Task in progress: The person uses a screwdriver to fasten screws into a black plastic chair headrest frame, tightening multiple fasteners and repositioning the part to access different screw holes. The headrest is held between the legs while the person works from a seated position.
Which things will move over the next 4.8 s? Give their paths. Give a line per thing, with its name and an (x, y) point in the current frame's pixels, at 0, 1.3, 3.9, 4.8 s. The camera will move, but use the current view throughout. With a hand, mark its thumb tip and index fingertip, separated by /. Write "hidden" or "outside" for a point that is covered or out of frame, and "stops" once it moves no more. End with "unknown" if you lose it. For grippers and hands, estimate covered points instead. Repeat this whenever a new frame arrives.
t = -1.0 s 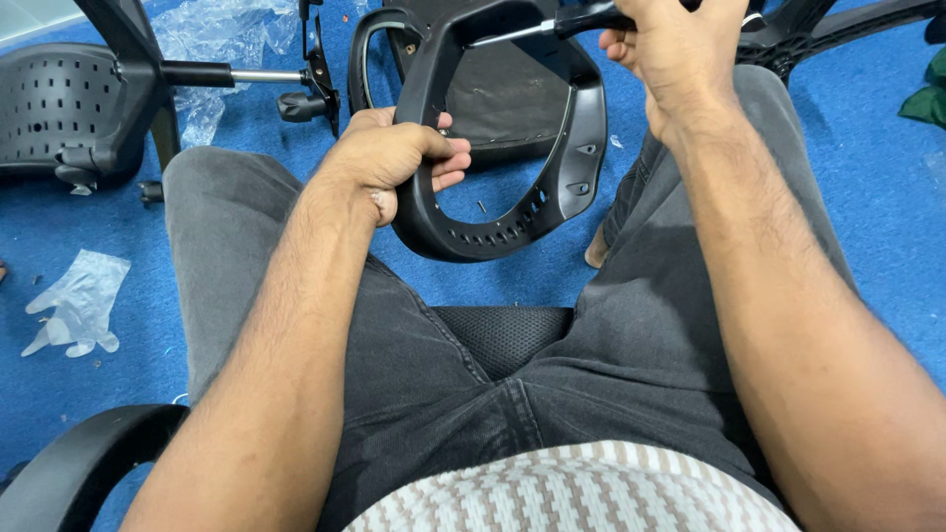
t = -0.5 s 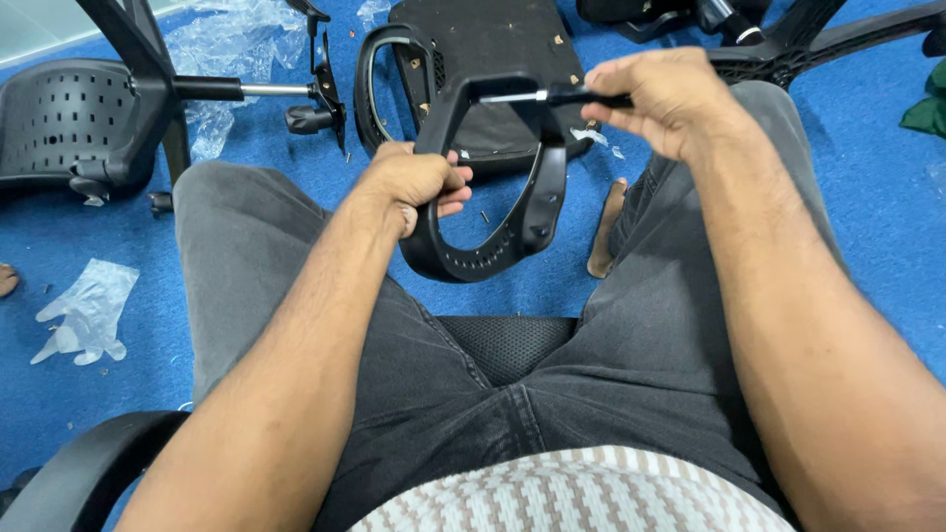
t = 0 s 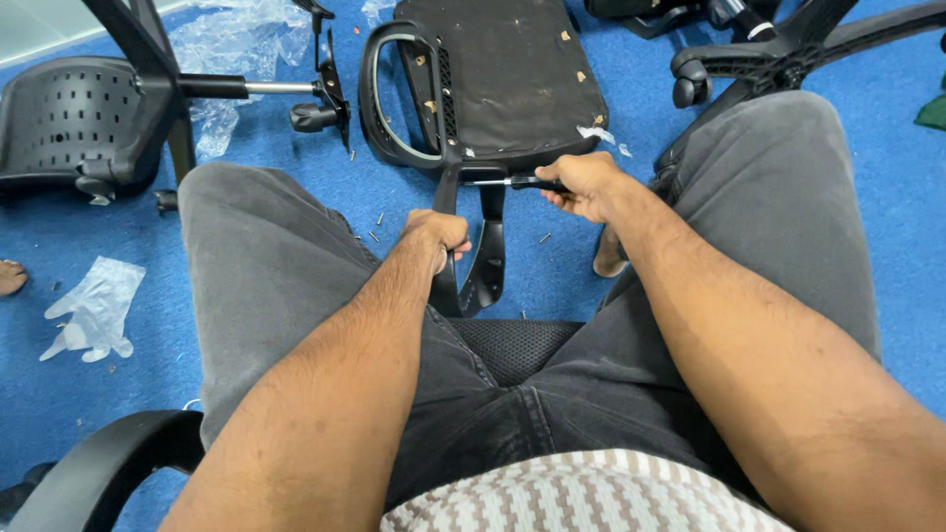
black plastic loop-shaped chair frame: (469, 241) (467, 189) (633, 244) (633, 234)
black-handled screwdriver: (517, 182) (540, 166) outside outside
left hand: (459, 233)/(461, 231) (445, 147)/(441, 147) (490, 184)/(504, 194) (487, 203)/(495, 191)
right hand: (539, 172)/(544, 179) (561, 151)/(566, 160) outside outside

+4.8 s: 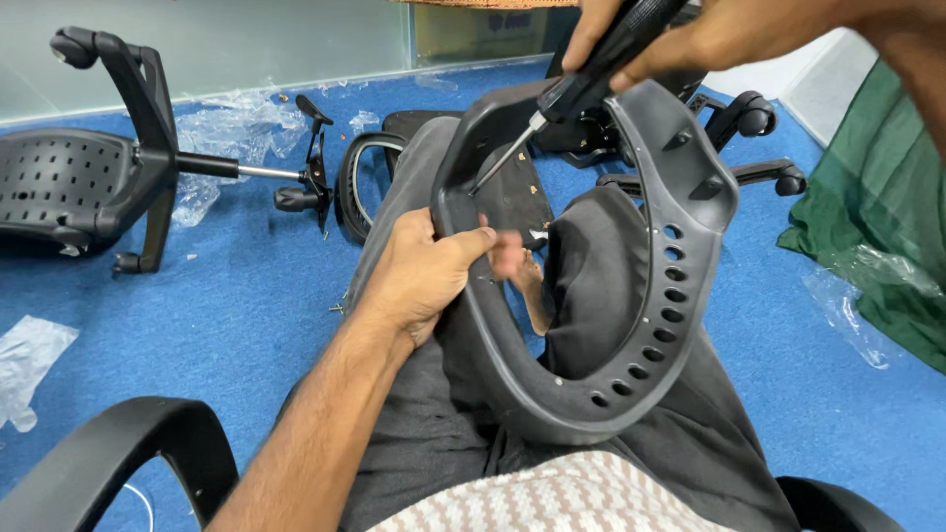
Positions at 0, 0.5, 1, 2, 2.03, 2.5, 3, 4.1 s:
black plastic loop-shaped chair frame: (584, 259) (578, 263) (579, 268) (570, 276) stops
black-handled screwdriver: (565, 95) (516, 98) (508, 94) (521, 98) (521, 98) (523, 91) (524, 103) (524, 101)
right hand: (610, 90)/(574, 62) (589, 37)/(600, 68) outside/(527, 31) outside outside outside/(523, 5) outside outside

